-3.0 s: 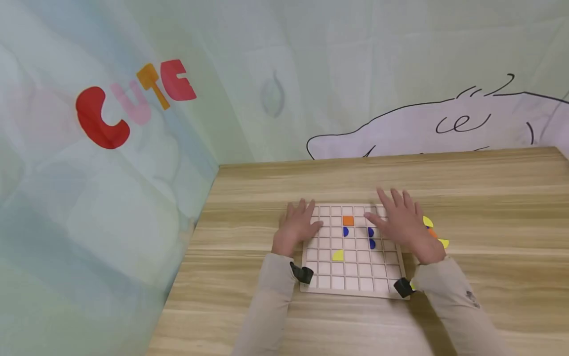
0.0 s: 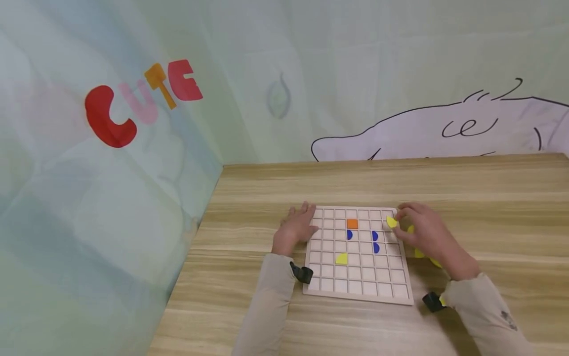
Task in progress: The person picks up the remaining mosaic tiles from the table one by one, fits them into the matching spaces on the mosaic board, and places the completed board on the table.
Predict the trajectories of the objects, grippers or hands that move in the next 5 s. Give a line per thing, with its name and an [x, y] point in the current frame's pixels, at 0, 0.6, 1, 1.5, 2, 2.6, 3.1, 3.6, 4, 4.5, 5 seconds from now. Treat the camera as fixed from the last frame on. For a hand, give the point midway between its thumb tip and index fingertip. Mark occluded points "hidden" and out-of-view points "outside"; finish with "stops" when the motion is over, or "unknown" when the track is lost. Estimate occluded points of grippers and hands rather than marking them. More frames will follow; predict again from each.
yellow quarter-circle tile: [392, 222] [373, 229] [365, 236] [351, 254] [340, 271] stops
right hand: [384, 225] [366, 232] [357, 239] [343, 256] [333, 270] [332, 270] [324, 270] [327, 271] [327, 270] [328, 269] [333, 259]

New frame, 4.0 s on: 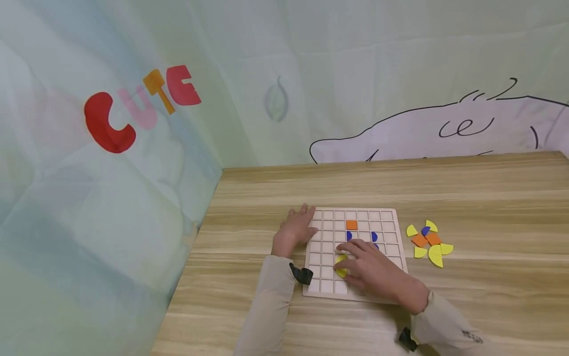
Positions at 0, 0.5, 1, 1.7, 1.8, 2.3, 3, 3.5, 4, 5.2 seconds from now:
right hand: [327, 272] [327, 271] [333, 260] [392, 230] [395, 231] [399, 233] [397, 235] [403, 232] [409, 233] [406, 256]

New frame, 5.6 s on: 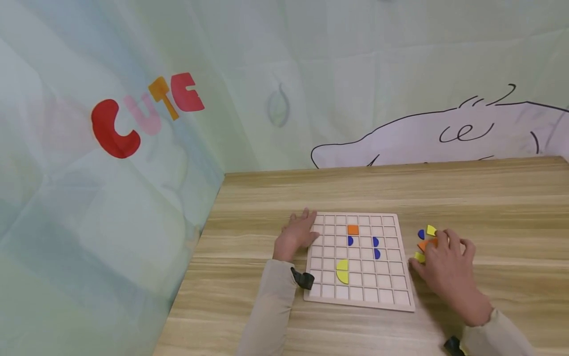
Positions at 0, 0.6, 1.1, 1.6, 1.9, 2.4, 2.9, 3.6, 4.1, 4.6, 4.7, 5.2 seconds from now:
yellow quarter-circle tile: [420, 257] [420, 257] [414, 248] [396, 242] [384, 244] [368, 256] [359, 264] [354, 265] stops
right hand: [407, 260] [408, 262] [403, 248] [384, 241] [373, 246] [357, 256] [348, 263] [343, 264] [346, 266] [357, 255] [364, 251] [404, 235]

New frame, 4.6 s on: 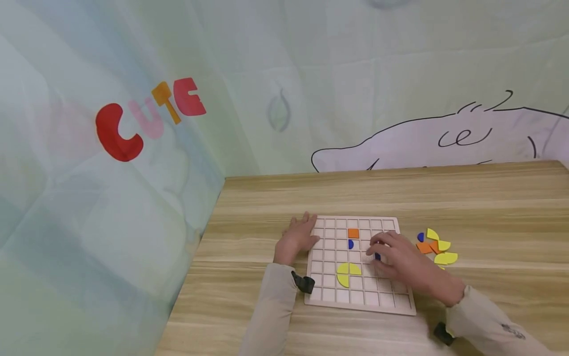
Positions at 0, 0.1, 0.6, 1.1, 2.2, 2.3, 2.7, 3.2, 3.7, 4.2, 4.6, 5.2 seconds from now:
yellow quarter-circle tile: [444, 245] [444, 245] [444, 245] [444, 245] [437, 241] [433, 240] [414, 244] [396, 254] [378, 265] [363, 276] [360, 280] [358, 281]
right hand: [358, 258] [365, 254] [404, 238] [429, 245] [424, 242] [421, 242] [404, 244] [384, 254] [367, 264] [352, 276] [349, 280] [353, 277]

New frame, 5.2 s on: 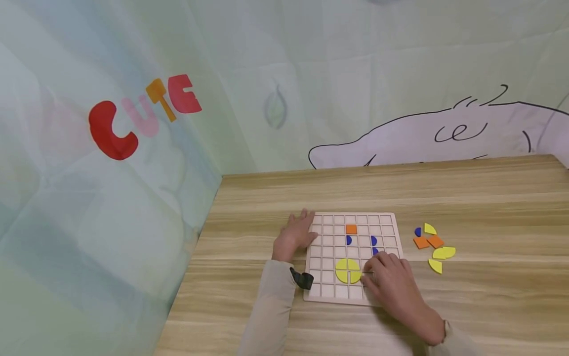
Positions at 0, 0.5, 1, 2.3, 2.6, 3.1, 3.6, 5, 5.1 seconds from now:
blue semicircle tile: [418, 231] [418, 231] [418, 231] [419, 230] [417, 229] [410, 228] [403, 228] [350, 247] [350, 247]
right hand: [351, 273] [350, 274] [356, 268] [407, 234] [407, 234] [406, 233] [394, 226] [342, 244] [342, 247]

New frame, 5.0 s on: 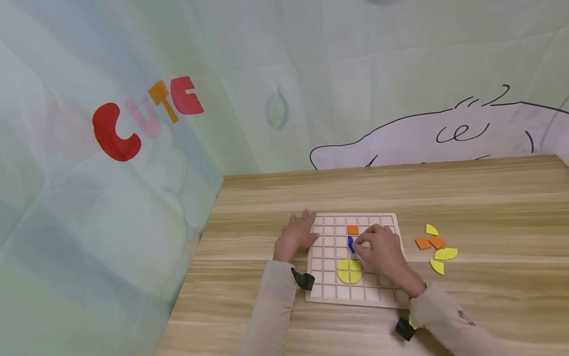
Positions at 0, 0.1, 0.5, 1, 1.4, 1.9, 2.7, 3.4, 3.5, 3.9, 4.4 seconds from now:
right hand: [343, 245] [343, 247] [346, 250] [346, 251] [343, 251] [343, 251] [362, 237] [391, 226] [395, 226] [405, 226] [414, 227]

